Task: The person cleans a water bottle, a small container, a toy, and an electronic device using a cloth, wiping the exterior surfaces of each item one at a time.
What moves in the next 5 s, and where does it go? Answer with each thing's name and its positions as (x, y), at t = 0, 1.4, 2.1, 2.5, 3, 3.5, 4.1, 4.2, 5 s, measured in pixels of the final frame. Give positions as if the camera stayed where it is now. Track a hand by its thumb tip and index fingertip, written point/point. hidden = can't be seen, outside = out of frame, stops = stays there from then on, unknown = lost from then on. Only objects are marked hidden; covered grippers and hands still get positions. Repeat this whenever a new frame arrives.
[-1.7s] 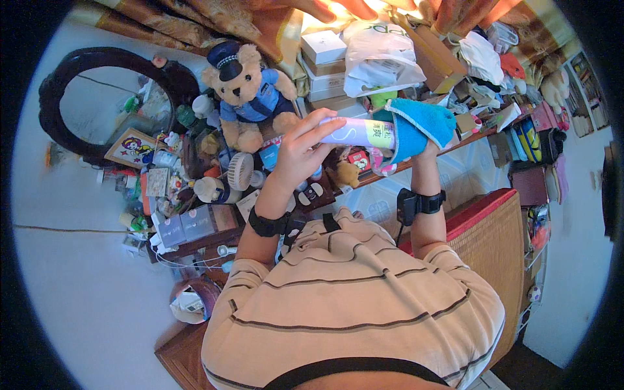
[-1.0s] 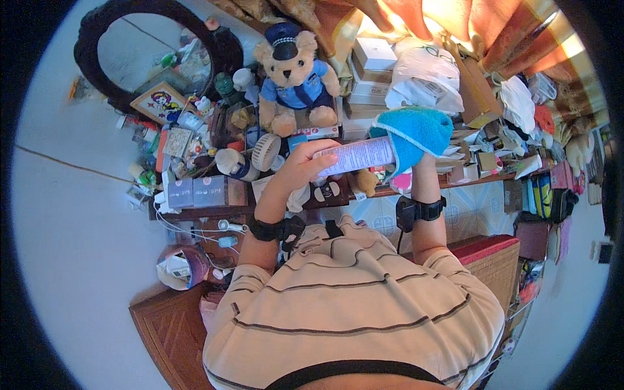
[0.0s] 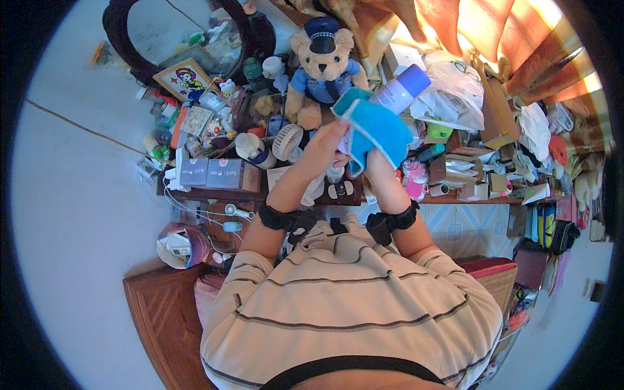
lavender spray can with purple cap: (383, 104) (410, 131) (379, 95) (358, 106) (335, 129) (338, 120) (341, 108) (345, 114) (270, 106)
teal cleaning cloth: (375, 131) (448, 108) (375, 124) (374, 139) (361, 166) (366, 153) (374, 127) (375, 131) (363, 138)
left hand: (341, 122)/(352, 139) (394, 168)/(390, 125) (368, 159)/(356, 142) (331, 122)/(319, 100) (340, 126)/(333, 96) (345, 113)/(335, 98) (361, 117)/(345, 93) (366, 125)/(351, 99) (272, 103)/(256, 82)
right hand: (382, 121)/(369, 111) (454, 99)/(445, 87) (368, 117)/(371, 112) (347, 133)/(356, 124) (343, 168)/(342, 149) (343, 163)/(347, 143) (336, 131)/(348, 110) (345, 123)/(351, 106) (357, 125)/(350, 121)

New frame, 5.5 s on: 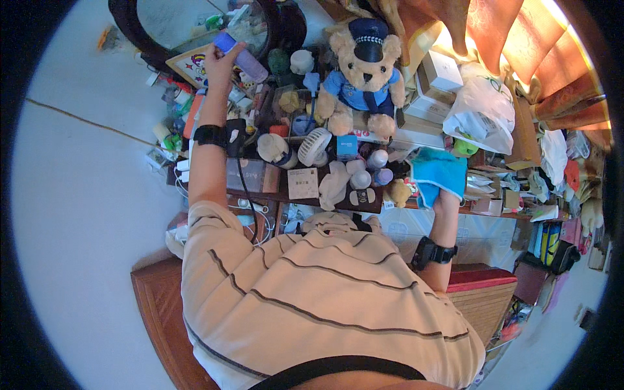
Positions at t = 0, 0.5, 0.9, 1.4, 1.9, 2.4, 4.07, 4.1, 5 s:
lavender spray can with purple cap: (242, 58) (262, 68) (265, 68) (267, 72) (266, 76) (263, 76) (263, 77) (264, 77) (266, 85)
teal cleaning cloth: (438, 174) (443, 199) (444, 207) (442, 215) (441, 217) (439, 218) (441, 219) (441, 219) (441, 210)
left hand: (241, 45)/(231, 42) (266, 61)/(253, 56) (263, 59)/(259, 58) (264, 68)/(262, 64) (264, 75)/(262, 64) (266, 76)/(264, 62) (261, 77)/(259, 68) (261, 77)/(259, 68) (250, 83)/(247, 72)
right hand: (438, 167)/(438, 159) (446, 186)/(442, 179) (448, 196)/(445, 188) (443, 202)/(442, 196) (442, 206)/(441, 199) (439, 207)/(439, 200) (439, 207)/(440, 200) (439, 207)/(440, 201) (439, 200)/(438, 192)

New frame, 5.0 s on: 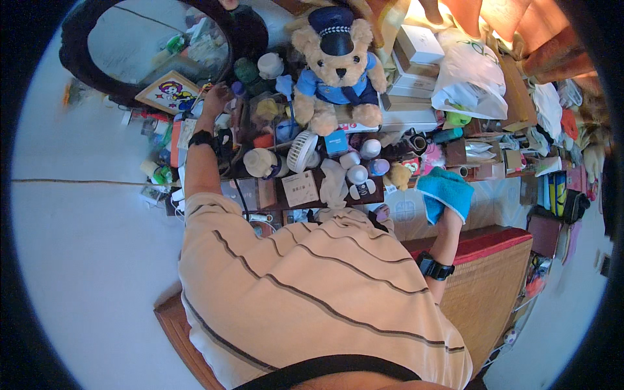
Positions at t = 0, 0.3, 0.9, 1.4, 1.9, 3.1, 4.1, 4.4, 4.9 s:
teal cleaning cloth: (445, 193) (447, 188) (447, 181) (447, 180) (380, 200) (352, 222) (271, 273) (281, 263) (271, 268)
Hello Kitty figurine with red bow and yellow outfit: hidden (221, 131) (219, 129) (217, 127) (325, 201) (345, 251) (301, 286) (288, 295) (276, 306)
left hand: (229, 94)/(224, 83) (211, 96)/(207, 90) (239, 127)/(235, 122) (221, 130)/(215, 118) (325, 212)/(322, 187) (353, 249)/(337, 242) (281, 297)/(263, 301) (298, 293)/(285, 293) (285, 306)/(273, 299)
right hand: (442, 183)/(440, 175) (444, 178)/(443, 169) (444, 172)/(443, 162) (445, 169)/(443, 156) (364, 215)/(352, 183) (356, 212)/(334, 210) (263, 282)/(254, 273) (275, 267)/(265, 261) (266, 272)/(258, 269)

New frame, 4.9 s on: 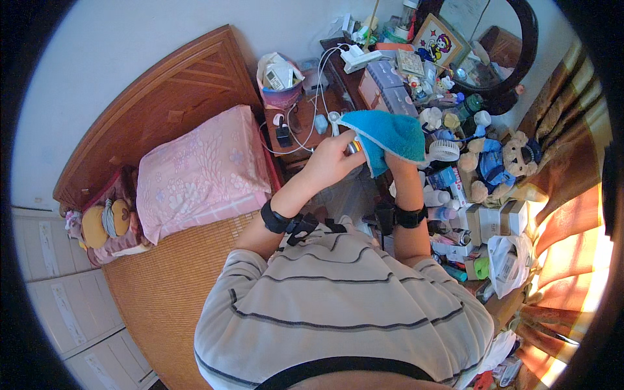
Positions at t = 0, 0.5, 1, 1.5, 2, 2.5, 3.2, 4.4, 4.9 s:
teal cleaning cloth: (385, 136) (404, 113) (365, 121) (361, 111) (337, 118) (332, 136) (331, 128) (357, 118) (355, 118)
Hello Kitty figurine with red bow and yellow outfit: (357, 145) (355, 132) (344, 136) (320, 108) (305, 111) (313, 119) (308, 123) (328, 143) (333, 106)
left hand: (366, 153)/(361, 141) (353, 141)/(350, 140) (346, 146)/(341, 134) (321, 123)/(321, 117) (310, 131)/(292, 110) (293, 139)/(293, 118) (297, 133)/(297, 133) (328, 145)/(329, 125) (329, 132)/(323, 107)
right hand: (379, 132)/(380, 124) (400, 121)/(406, 109) (359, 120)/(359, 111) (381, 95)/(365, 84) (310, 119)/(312, 86) (302, 136)/(303, 97) (306, 131)/(308, 99) (343, 117)/(345, 96) (348, 112)/(338, 85)

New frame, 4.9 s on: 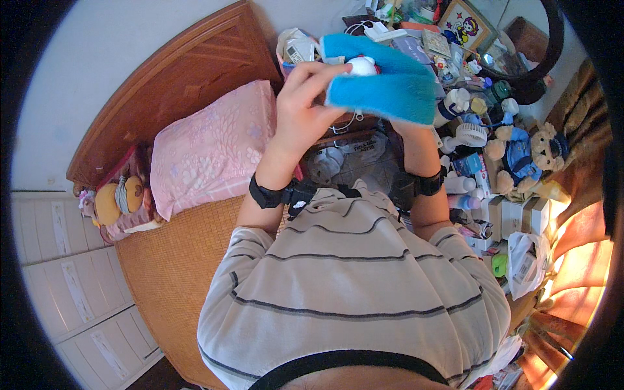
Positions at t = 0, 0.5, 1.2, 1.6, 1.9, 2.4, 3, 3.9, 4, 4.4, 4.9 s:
teal cleaning cloth: (382, 82) (396, 84) (387, 125) (366, 123) (382, 104) (375, 75) (372, 82) (368, 83) (367, 81) (374, 81) (368, 84)
Hello Kitty figurine with red bow and yellow outfit: (358, 69) (355, 64) (341, 63) (333, 61) (329, 63) (354, 74) (352, 81) (345, 80) (345, 78) stops
left hand: (352, 97)/(346, 70) (357, 83)/(342, 54) (345, 82)/(328, 53) (339, 81)/(321, 53) (333, 81)/(320, 59) (343, 90)/(357, 77) (350, 92)/(354, 70) (346, 92)/(343, 65) (347, 92)/(340, 64) (352, 95)/(349, 67) (353, 90)/(347, 64)
right hand: (374, 74)/(363, 46) (364, 90)/(362, 40) (375, 133)/(377, 123) (350, 140)/(346, 119) (361, 120)/(362, 85) (350, 95)/(361, 57) (367, 73)/(361, 70) (364, 73)/(363, 63) (360, 84)/(360, 63) (371, 66)/(369, 57) (369, 59)/(363, 60)

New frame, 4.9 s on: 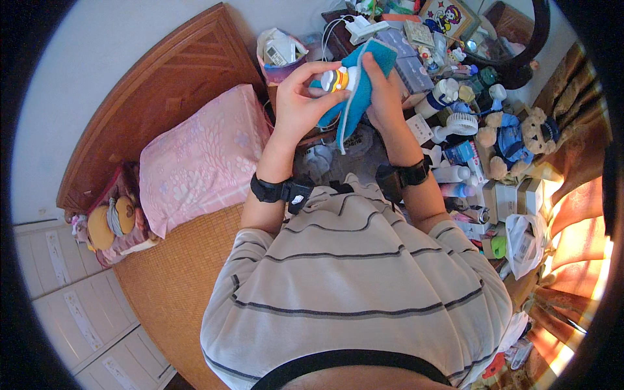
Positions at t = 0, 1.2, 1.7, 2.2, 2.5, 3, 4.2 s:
teal cleaning cloth: (361, 86) (371, 106) (374, 103) (389, 105) (387, 118) (385, 145) (391, 127)
Hello Kitty figurine with red bow and yellow outfit: (341, 79) (355, 84) (353, 105) (365, 99) (375, 107) (375, 119) (388, 102)
left hand: (347, 94)/(339, 67) (364, 100)/(335, 60) (362, 113)/(359, 84) (376, 117)/(372, 84) (381, 125)/(381, 93) (370, 132)/(381, 106) (389, 113)/(395, 90)
right hand: (361, 60)/(353, 60) (388, 78)/(371, 83) (369, 101)/(367, 85) (391, 85)/(384, 84) (400, 92)/(392, 92) (388, 95)/(377, 111) (401, 89)/(391, 97)

